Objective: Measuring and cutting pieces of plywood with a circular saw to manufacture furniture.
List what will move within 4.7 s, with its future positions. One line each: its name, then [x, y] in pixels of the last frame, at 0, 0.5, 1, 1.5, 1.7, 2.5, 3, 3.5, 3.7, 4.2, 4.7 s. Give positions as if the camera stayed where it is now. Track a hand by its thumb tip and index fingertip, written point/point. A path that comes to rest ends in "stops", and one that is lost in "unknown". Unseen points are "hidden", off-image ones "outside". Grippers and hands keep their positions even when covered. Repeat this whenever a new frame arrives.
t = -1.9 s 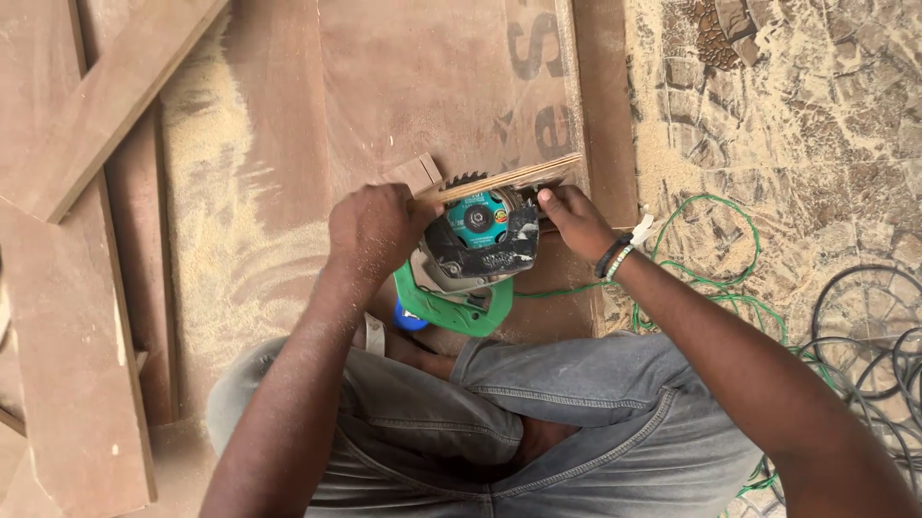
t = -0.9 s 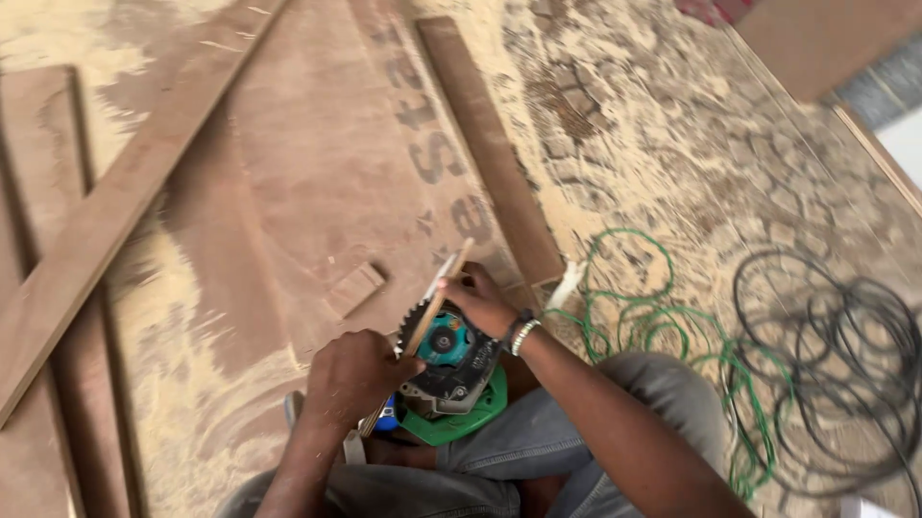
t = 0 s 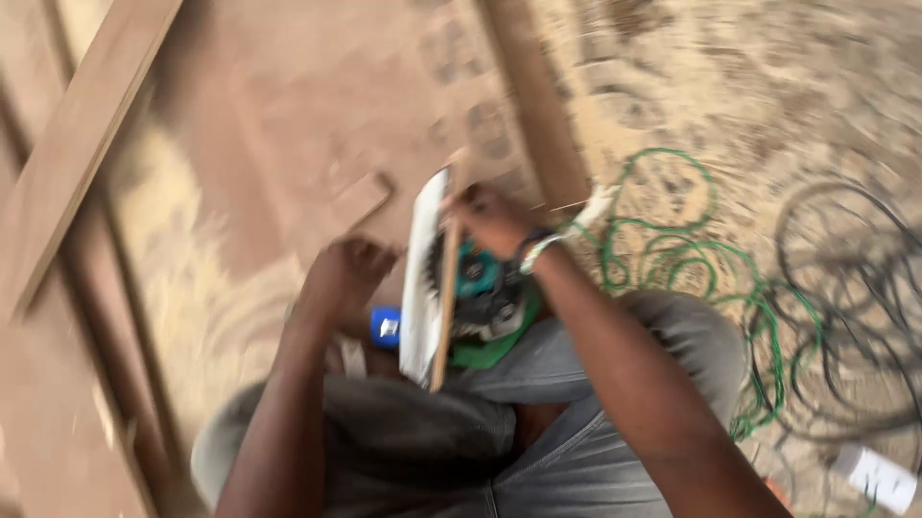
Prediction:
circular saw with plywood base plate: [468, 281] [488, 252] [469, 254] [459, 258] [464, 263] [472, 255] [467, 270] [471, 250] [483, 240] [456, 231] [466, 236]
small plywood block: [360, 199] [360, 199] [262, 184] [255, 214] [267, 218] [281, 217] [327, 235] [307, 224] [302, 228] [282, 240] [328, 230]
left hand: [397, 253]/[378, 259] [381, 250]/[378, 244] [395, 201]/[364, 182] [385, 251]/[397, 243] [386, 258]/[400, 251] [386, 268]/[393, 261] [376, 292]/[393, 295] [396, 288]/[405, 272] [403, 285]/[407, 270] [406, 280]/[404, 265] [417, 287]/[410, 265]
right hand: [455, 206]/[453, 212] [483, 163]/[497, 180] [455, 173]/[465, 175] [458, 125]/[437, 107] [470, 130]/[430, 152] [472, 205]/[470, 179] [516, 181]/[500, 221] [528, 176]/[534, 200] [527, 173]/[533, 201] [494, 132]/[491, 127] [450, 203]/[429, 143]

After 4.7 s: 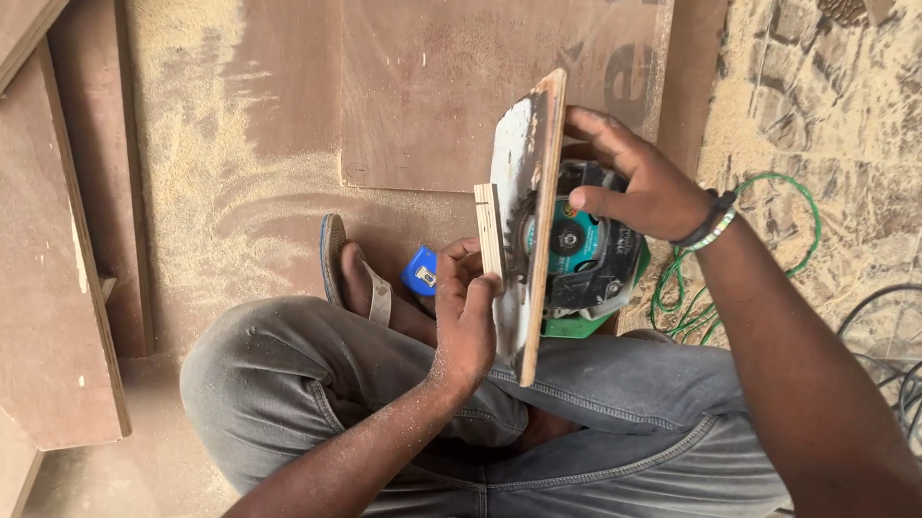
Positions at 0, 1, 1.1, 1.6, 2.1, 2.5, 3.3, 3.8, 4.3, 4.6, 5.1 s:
small plywood block: [488, 235] [505, 236] [504, 237] [506, 248] [503, 247] [503, 247] [501, 252] stops
left hand: [487, 276]/[484, 246] [497, 248]/[496, 246] [496, 239]/[493, 244] [519, 215]/[495, 233] [517, 217]/[495, 234] [515, 217]/[493, 230] [512, 219]/[490, 233] stops
right hand: [572, 201]/[571, 112] [568, 197]/[547, 112] [560, 197]/[546, 112] [562, 205]/[551, 118] [564, 201]/[545, 118] [557, 204]/[544, 119] [571, 200]/[535, 125] stops

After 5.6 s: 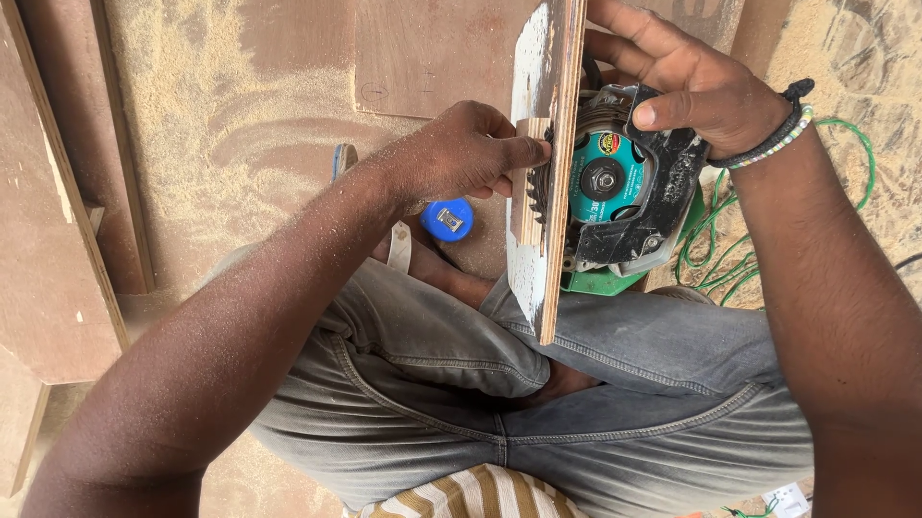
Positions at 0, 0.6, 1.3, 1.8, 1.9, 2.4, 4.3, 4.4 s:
circular saw with plywood base plate: [601, 183] [603, 186] [607, 183] [608, 180] [609, 179] [609, 181] [613, 130] [615, 132]
left hand: [546, 142]/[515, 158] [546, 146]/[515, 158] [572, 118]/[524, 171] [580, 130]/[523, 174] stops
right hand: [636, 127]/[594, 2] [643, 130]/[591, 2] [644, 128]/outside [648, 123]/[592, 0] [649, 121]/[593, 0] [650, 128]/[595, 10] [684, 64]/outside [688, 64]/outside

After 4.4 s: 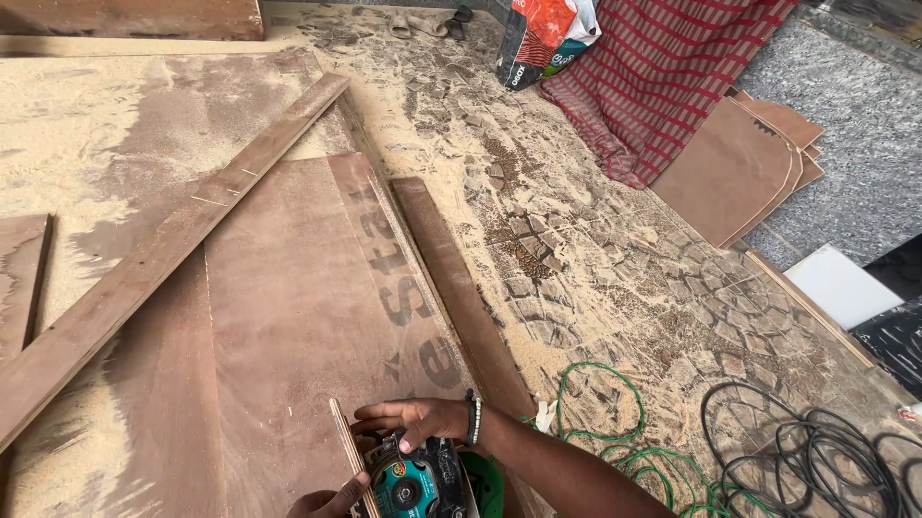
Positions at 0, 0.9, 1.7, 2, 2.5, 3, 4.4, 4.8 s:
circular saw with plywood base plate: [411, 494] [416, 491] [425, 488] [424, 481] [426, 482] [424, 483] [423, 479] [423, 472]
small plywood block: hidden outside outside outside outside outside outside [386, 514]
left hand: [354, 493]/[352, 484] [365, 467]/[361, 508] [378, 469]/outside [380, 463]/outside [381, 465]/outside [379, 466]/outside [379, 463]/outside [379, 462]/outside

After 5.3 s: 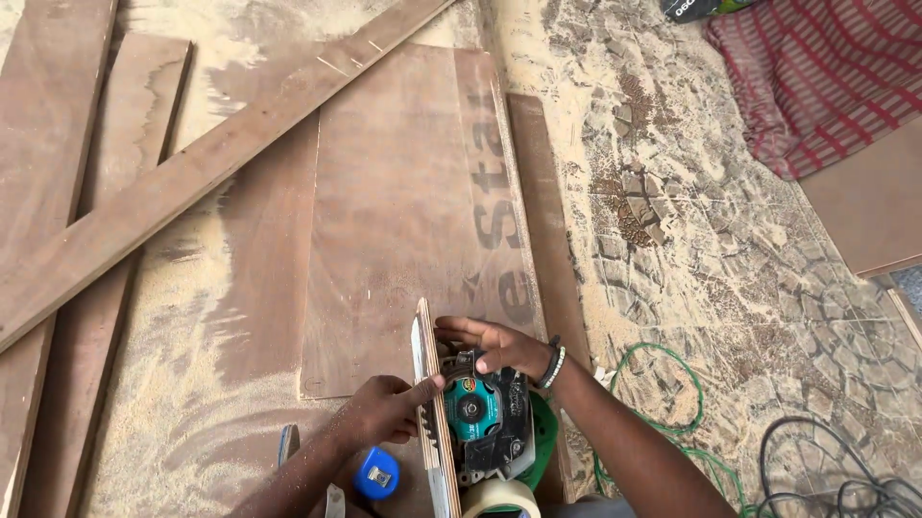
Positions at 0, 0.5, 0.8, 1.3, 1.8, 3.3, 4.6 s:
left hand: [439, 376]/[418, 415] [439, 376]/[418, 413] [437, 372]/[412, 408] [434, 368]/[410, 407] [434, 369]/[412, 408] [441, 388]/[417, 427] [446, 393]/[420, 442]
right hand: [480, 366]/[437, 321] [481, 366]/[438, 320] [480, 366]/[437, 318] [480, 363]/[436, 317] [481, 365]/[438, 318] [481, 376]/[438, 335] [481, 379]/[440, 341]

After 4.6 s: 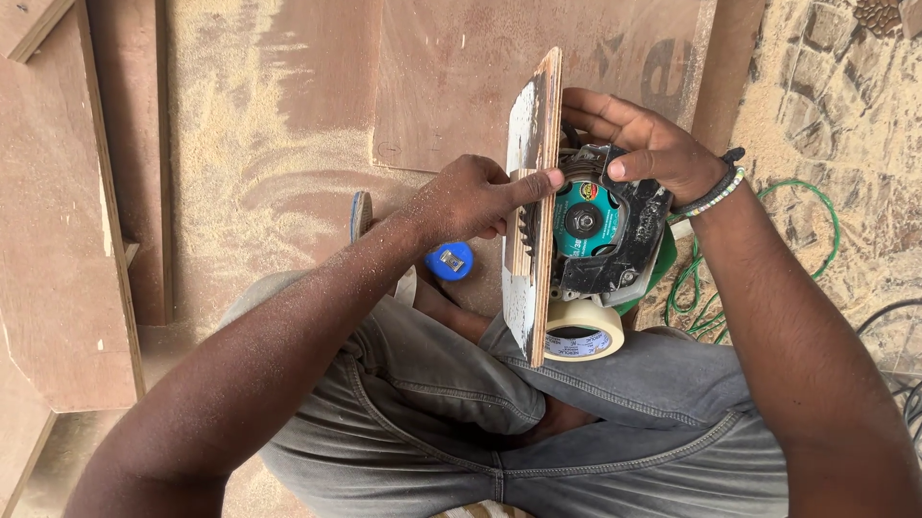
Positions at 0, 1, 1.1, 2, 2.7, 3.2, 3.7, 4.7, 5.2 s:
left hand: [559, 177]/[505, 220] [552, 184]/[503, 222] [551, 185]/[502, 223] [533, 160]/[508, 219] [550, 187]/[502, 226] stops
right hand: [613, 173]/[566, 97] [610, 179]/[563, 104] [605, 180]/[562, 105] [601, 191]/[557, 114] [603, 192]/[558, 113] [601, 195]/[555, 118] stops

